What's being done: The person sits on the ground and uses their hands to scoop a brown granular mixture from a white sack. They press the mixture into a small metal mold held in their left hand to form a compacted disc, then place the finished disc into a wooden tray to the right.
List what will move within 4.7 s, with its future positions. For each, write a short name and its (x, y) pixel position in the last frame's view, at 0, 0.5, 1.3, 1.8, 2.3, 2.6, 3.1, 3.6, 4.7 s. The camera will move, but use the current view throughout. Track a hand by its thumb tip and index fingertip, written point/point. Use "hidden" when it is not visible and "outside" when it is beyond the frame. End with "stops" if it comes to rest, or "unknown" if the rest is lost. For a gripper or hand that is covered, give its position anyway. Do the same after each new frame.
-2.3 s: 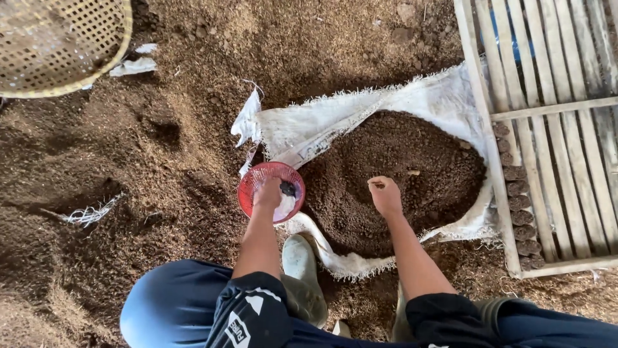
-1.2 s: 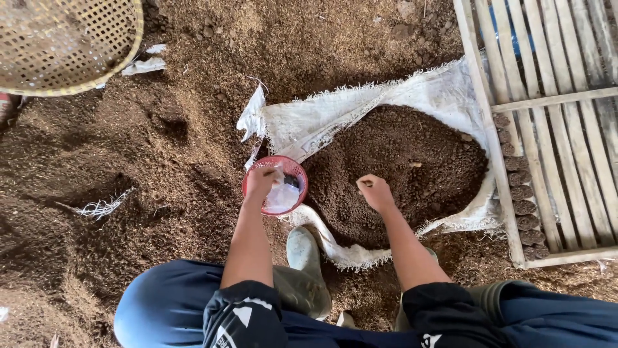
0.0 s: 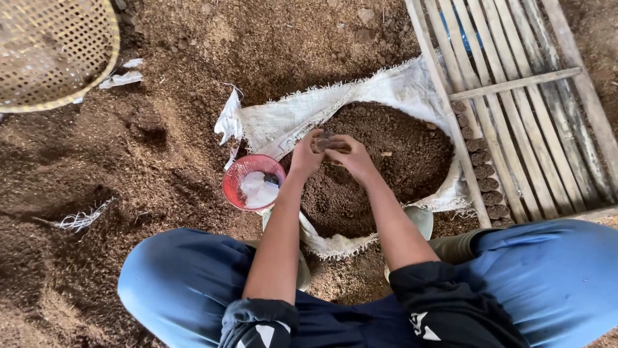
small clear plastic seedling bag: (325, 141) (340, 141) (340, 134) (349, 139) (341, 144) (342, 148) (338, 148) (331, 147) (340, 154)
left hand: (324, 152)/(320, 132) (335, 138)/(338, 140) (333, 130)/(336, 137) (353, 140)/(350, 133) (336, 143)/(337, 141) (334, 146)/(343, 149) (335, 148)/(333, 159) (332, 150)/(335, 143) (340, 159)/(342, 154)
right hand: (326, 149)/(330, 141) (343, 143)/(345, 143) (345, 137)/(342, 137) (349, 139)/(349, 139) (347, 149)/(348, 148) (348, 149)/(347, 149) (340, 153)/(338, 153) (347, 164)/(345, 162) (367, 96)/(354, 111)

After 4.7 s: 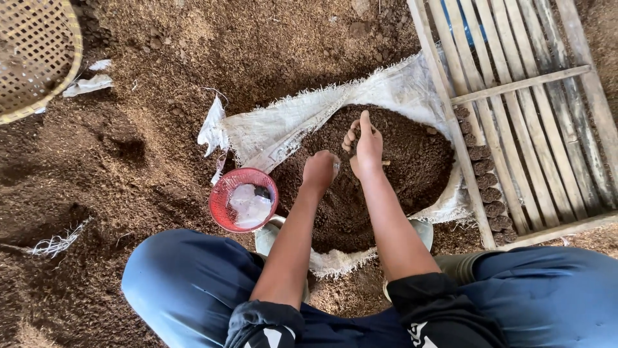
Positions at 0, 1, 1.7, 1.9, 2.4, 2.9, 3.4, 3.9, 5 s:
small clear plastic seedling bag: (335, 164) (333, 159) (323, 161) stops
left hand: (335, 170)/(337, 164) (332, 164)/(332, 158) (321, 163)/(323, 156) (322, 164)/(324, 158) (328, 168)/(328, 161) (331, 170)/(332, 162) (331, 169)/(331, 159) (329, 165)/(329, 155) (326, 171)/(327, 162)
right hand: (366, 112)/(351, 128) (351, 105)/(342, 116) (320, 185)/(323, 173) (323, 196)/(326, 189) (356, 118)/(344, 134) (364, 105)/(353, 121) (361, 104)/(352, 117) (362, 149)/(357, 145) (357, 135)/(347, 145)

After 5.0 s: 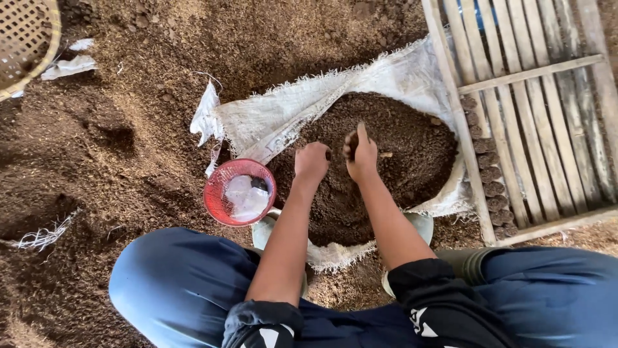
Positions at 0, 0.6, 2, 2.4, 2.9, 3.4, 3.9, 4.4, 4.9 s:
small clear plastic seedling bag: (327, 155) (330, 156) (334, 149) (330, 150) (330, 153) (333, 154) (331, 153) (339, 153) (337, 140)
left hand: (327, 163)/(327, 153) (329, 163)/(332, 157) (328, 152)/(336, 148) (330, 154)/(329, 146) (328, 160)/(329, 151) (332, 162)/(332, 152) (329, 162)/(332, 156) (330, 156)/(338, 150) (333, 132)/(333, 131)
right hand: (360, 126)/(350, 137) (335, 144)/(341, 135) (337, 146)/(334, 139) (324, 176)/(330, 164) (354, 136)/(344, 146) (368, 110)/(353, 128) (335, 141)/(340, 133) (334, 153)/(336, 144) (342, 137)/(341, 132)

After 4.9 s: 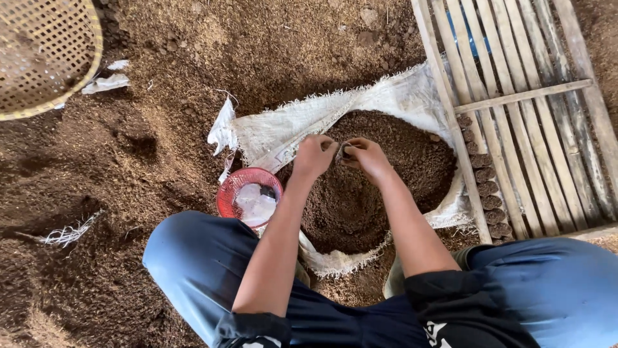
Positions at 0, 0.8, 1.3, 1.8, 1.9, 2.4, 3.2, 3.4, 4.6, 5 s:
left hand: (336, 144)/(336, 143) (343, 145)/(345, 147) (343, 149)/(344, 151) (342, 147)/(343, 149) (342, 147)/(343, 149) (342, 149)/(343, 150) (342, 145)/(343, 149) (343, 146)/(344, 151) (348, 154)/(347, 138) (348, 160)/(346, 144)
right hand: (344, 149)/(344, 145) (342, 148)/(345, 147) (344, 149)/(350, 146) (345, 148)/(348, 147) (343, 149)/(349, 145) (342, 148)/(345, 143) (340, 147)/(340, 145) (342, 145)/(342, 145) (353, 139)/(354, 138) (350, 141)/(349, 137)

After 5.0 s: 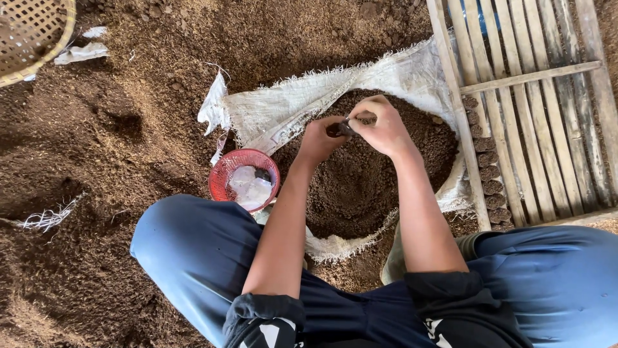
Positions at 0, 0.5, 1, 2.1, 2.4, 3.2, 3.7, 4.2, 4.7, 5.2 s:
right hand: (353, 120)/(352, 116) (364, 114)/(365, 111) (356, 122)/(360, 115) (359, 126)/(365, 117) (349, 124)/(352, 123) (346, 126)/(352, 125) (346, 123)/(351, 121) (348, 121)/(350, 119) (350, 120)/(349, 119) (356, 119)/(357, 117)

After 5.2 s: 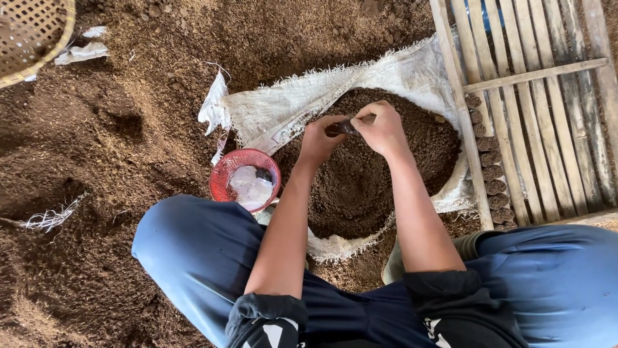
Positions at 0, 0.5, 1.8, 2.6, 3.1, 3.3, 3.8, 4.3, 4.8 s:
small clear plastic seedling bag: (344, 127) (336, 128) (343, 129) (342, 126) (337, 121) (332, 119) (328, 119) (331, 126) (335, 153)
left hand: (350, 133)/(348, 117) (348, 131)/(345, 116) (354, 135)/(354, 117) (351, 135)/(349, 117) (345, 130)/(343, 112) (343, 126)/(341, 111) (337, 125)/(332, 110) (340, 133)/(334, 116) (341, 158)/(342, 141)
right hand: (357, 119)/(358, 117) (343, 127)/(343, 125) (349, 121)/(353, 122) (358, 119)/(360, 118) (350, 106)/(351, 103) (340, 112)/(349, 116) (347, 132)/(344, 131) (353, 175)/(353, 168) (342, 185)/(355, 171)

